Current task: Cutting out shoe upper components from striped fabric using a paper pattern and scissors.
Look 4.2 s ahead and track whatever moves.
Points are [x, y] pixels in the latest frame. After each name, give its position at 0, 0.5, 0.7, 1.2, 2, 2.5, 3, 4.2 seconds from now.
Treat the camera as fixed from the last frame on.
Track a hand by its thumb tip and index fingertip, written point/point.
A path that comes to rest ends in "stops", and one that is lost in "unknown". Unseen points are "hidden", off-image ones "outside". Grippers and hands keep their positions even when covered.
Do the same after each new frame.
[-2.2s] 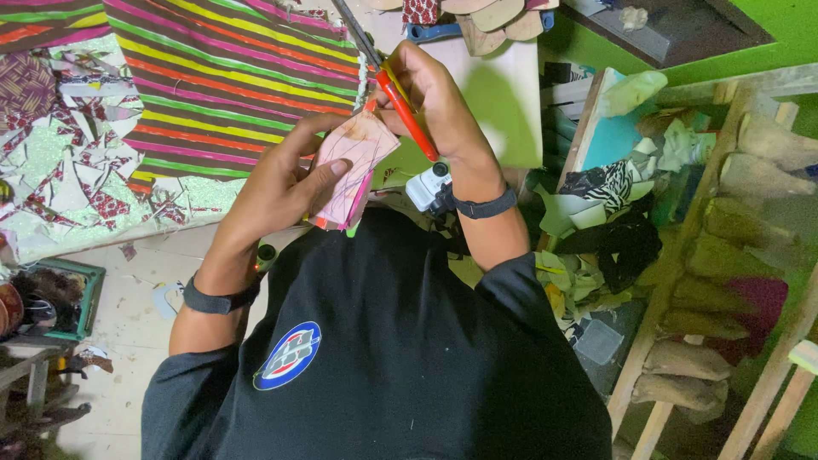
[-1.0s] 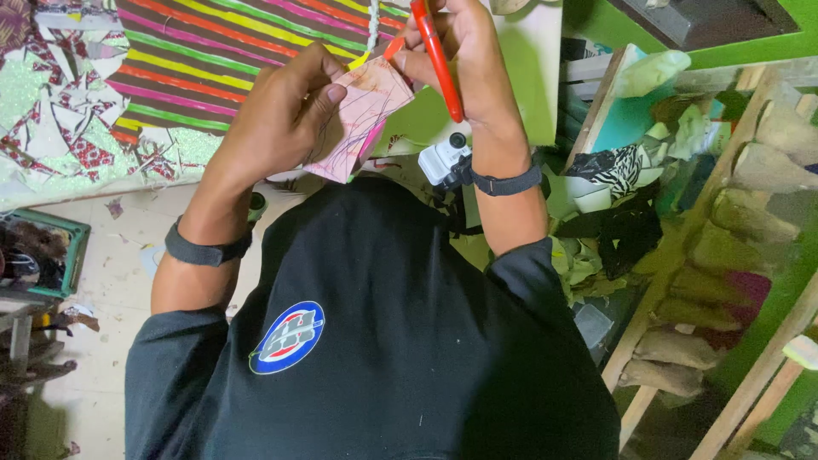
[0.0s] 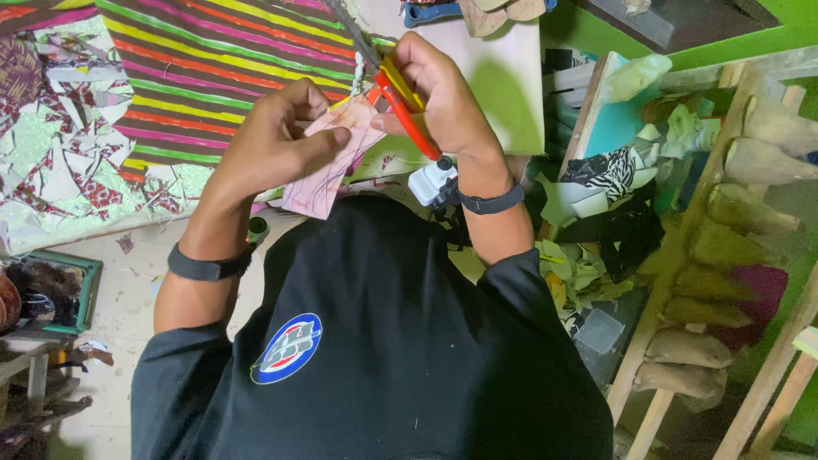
scissors with red and yellow handles: [381, 74] [404, 52] [422, 91] [411, 169] [391, 169] [391, 170] [386, 169] [380, 170]
pink paper pattern with striped fabric piece: [334, 156] [326, 150] [303, 140] [285, 143] [282, 155] [277, 160] [277, 164] [280, 170]
left hand: [344, 133]/[328, 127] [345, 123]/[349, 122] [319, 111]/[313, 110] [303, 112]/[304, 104] [299, 129]/[303, 115] [294, 130]/[304, 116] [294, 134]/[306, 125] [300, 141]/[312, 132]
right hand: [374, 126]/[390, 77] [395, 93]/[403, 73] [425, 125]/[416, 101] [425, 159]/[403, 176] [398, 195]/[390, 180] [396, 189]/[392, 184] [424, 219]/[388, 188] [428, 233]/[394, 195]

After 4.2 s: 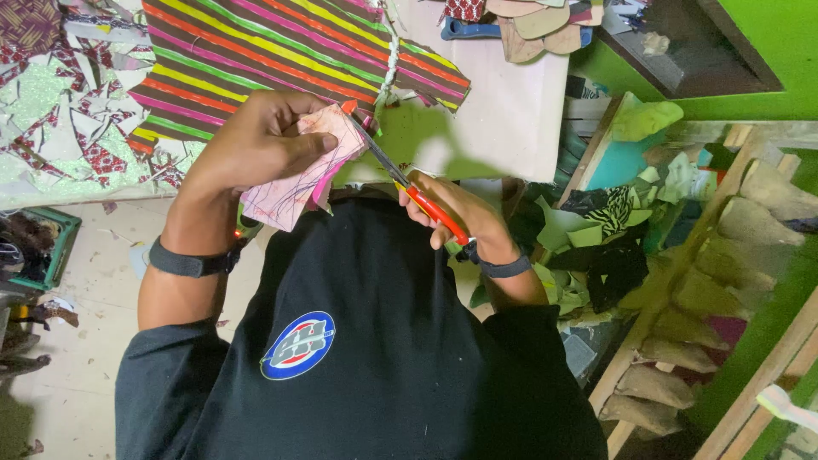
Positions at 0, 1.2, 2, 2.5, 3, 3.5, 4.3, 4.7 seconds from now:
scissors with red and yellow handles: [401, 180] [398, 178] [398, 179] [397, 178] [395, 178] [393, 180] [391, 181] [426, 146]
pink paper pattern with striped fabric piece: [304, 166] [311, 166] [313, 171] [313, 172] [318, 177] [317, 181] [318, 188] [324, 191]
left hand: [330, 140]/[342, 133] [334, 141]/[345, 136] [337, 145]/[347, 142] [341, 147]/[347, 148] [347, 155]/[353, 153] [345, 157]/[351, 155] [346, 167]/[353, 156] [350, 172]/[359, 165]
right hand: [440, 251]/[408, 206] [435, 246]/[400, 203] [429, 251]/[401, 202] [430, 251]/[401, 200] [430, 254]/[398, 200] [425, 251]/[397, 202] [429, 251]/[396, 206] [448, 213]/[419, 170]

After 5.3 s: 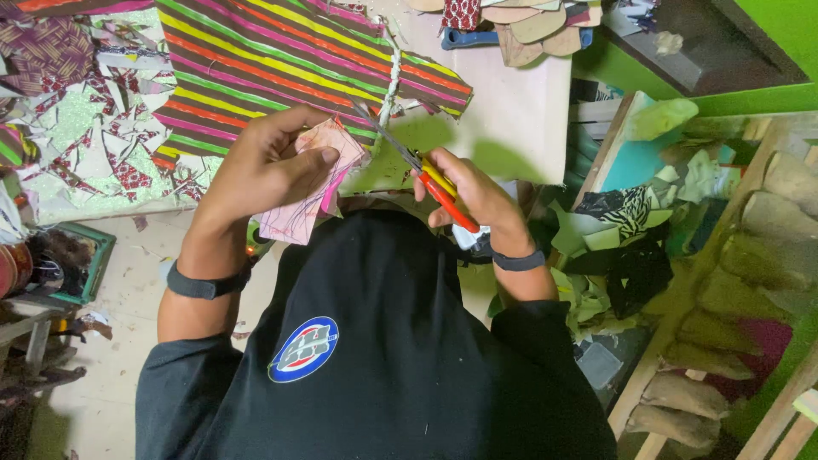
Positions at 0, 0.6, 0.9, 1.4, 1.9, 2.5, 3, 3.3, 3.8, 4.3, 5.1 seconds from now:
scissors with red and yellow handles: [417, 166] [408, 179] [406, 179] [404, 178] [403, 180] [403, 181] [400, 184] [402, 185] [423, 155] [405, 149] [371, 162]
pink paper pattern with striped fabric piece: [313, 179] [312, 191] [311, 190] [311, 188] [311, 191] [310, 191] [311, 194] [311, 195] [313, 189] [302, 153] [282, 148]
left hand: [331, 155]/[333, 148] [337, 166]/[348, 160] [338, 164]/[348, 160] [334, 162]/[349, 152] [334, 165]/[350, 158] [329, 163]/[345, 156] [333, 164]/[350, 155] [331, 168]/[348, 160] [333, 161]/[347, 148] [303, 117]/[304, 91] [280, 108]/[278, 77]
right hand: [422, 221]/[417, 174] [418, 243]/[415, 187] [415, 248]/[415, 182] [414, 250]/[418, 181] [420, 255]/[418, 184] [417, 258]/[421, 186] [420, 260]/[409, 192] [418, 258]/[413, 194] [427, 167]/[419, 174] [397, 175]/[398, 159] [343, 219]/[378, 149]

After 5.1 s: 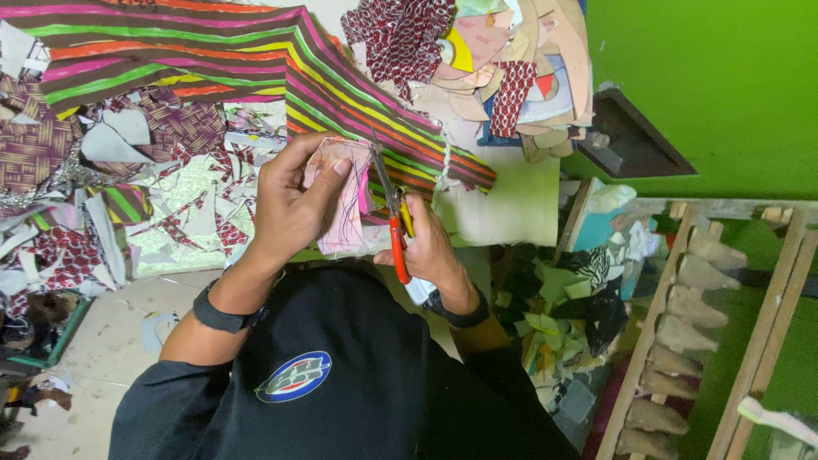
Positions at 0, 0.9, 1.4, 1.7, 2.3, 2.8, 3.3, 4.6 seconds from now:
scissors with red and yellow handles: [394, 212] [381, 207] [383, 202] [386, 204] [387, 205] [389, 204] [388, 204] [410, 234]
left hand: [345, 165]/[345, 143] [337, 153]/[336, 127] [340, 152]/[344, 128] [344, 152]/[348, 128] [345, 151]/[349, 127] [347, 153]/[352, 127] [345, 154]/[351, 132] [359, 177]/[356, 154]
right hand: [369, 259]/[399, 202] [374, 257]/[370, 186] [389, 260]/[370, 208] [387, 268]/[370, 200] [397, 267]/[373, 211] [392, 271]/[379, 219] [398, 273]/[382, 225] [396, 267]/[401, 240]

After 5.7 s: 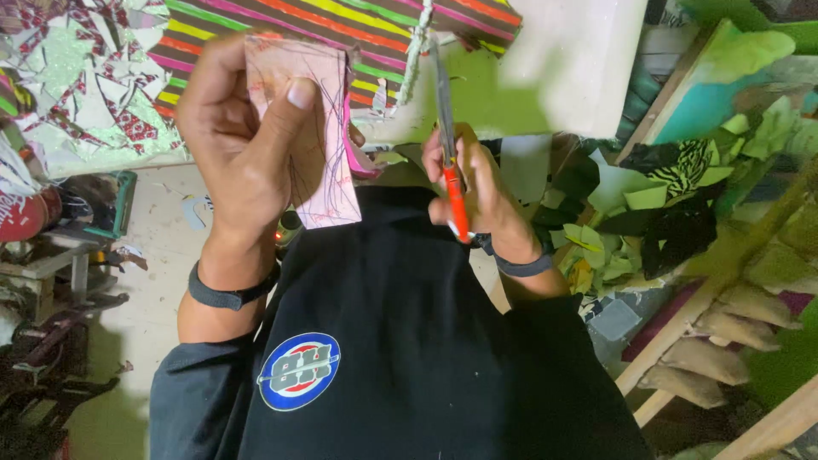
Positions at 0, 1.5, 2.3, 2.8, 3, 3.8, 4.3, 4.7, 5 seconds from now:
scissors with red and yellow handles: [449, 153] [408, 153] [409, 162] [407, 165] [410, 165] [412, 166] [447, 156] [471, 125] [465, 68]
pink paper pattern with striped fabric piece: [311, 130] [320, 131] [318, 140] [312, 147] [315, 151] [316, 166] [287, 162] [320, 171] [312, 99]
left hand: [302, 86]/[281, 43] [318, 100]/[303, 72] [313, 104]/[297, 75] [306, 112]/[291, 75] [308, 113]/[293, 77] [309, 128]/[295, 92] [266, 121]/[243, 91] [299, 128]/[276, 77] [264, 74]/[232, 14]
right hand: [423, 213]/[436, 154] [376, 209]/[417, 139] [398, 228]/[406, 145] [397, 243]/[408, 145] [395, 239]/[408, 151] [406, 212]/[421, 182] [440, 193]/[429, 156] [428, 206]/[438, 139] [398, 132]/[417, 112]

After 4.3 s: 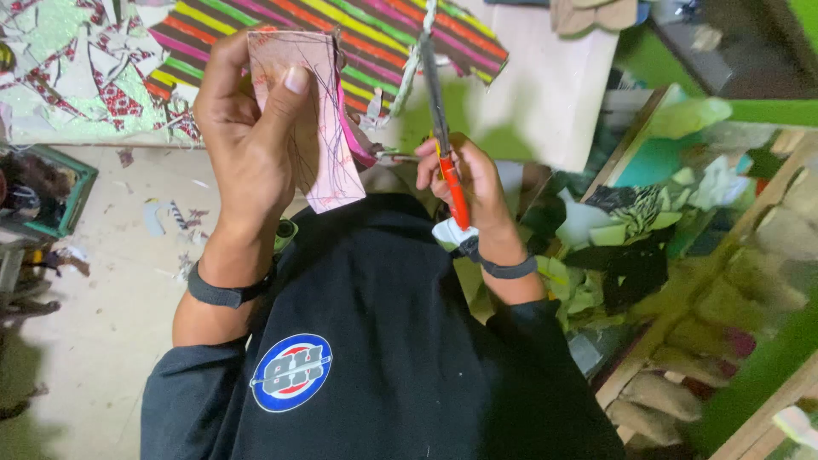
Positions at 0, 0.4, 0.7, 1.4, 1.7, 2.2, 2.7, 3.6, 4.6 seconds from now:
scissors with red and yellow handles: [444, 148] [477, 107] [475, 61] [452, 57] [451, 45] [439, 47] [433, 124] [394, 162] [402, 182]
pink paper pattern with striped fabric piece: [309, 118] [344, 123] [345, 62] [332, 44] [347, 31] [340, 44] [241, 6] [261, 42] [268, 65]
left hand: [299, 74]/[282, 45] [336, 78]/[324, 30] [322, 19]/outside outside [337, 8]/outside [364, 68]/[364, 50] [280, 18]/[274, 20] [297, 62]/[284, 43] [308, 93]/[295, 42]
right hand: [434, 180]/[426, 149] [433, 174]/[445, 121] [409, 112]/[428, 96] [392, 112]/[411, 95] [384, 91]/[419, 82] [400, 95]/[426, 79] [440, 126]/[414, 137] [413, 172]/[386, 196] [432, 246]/[397, 205]

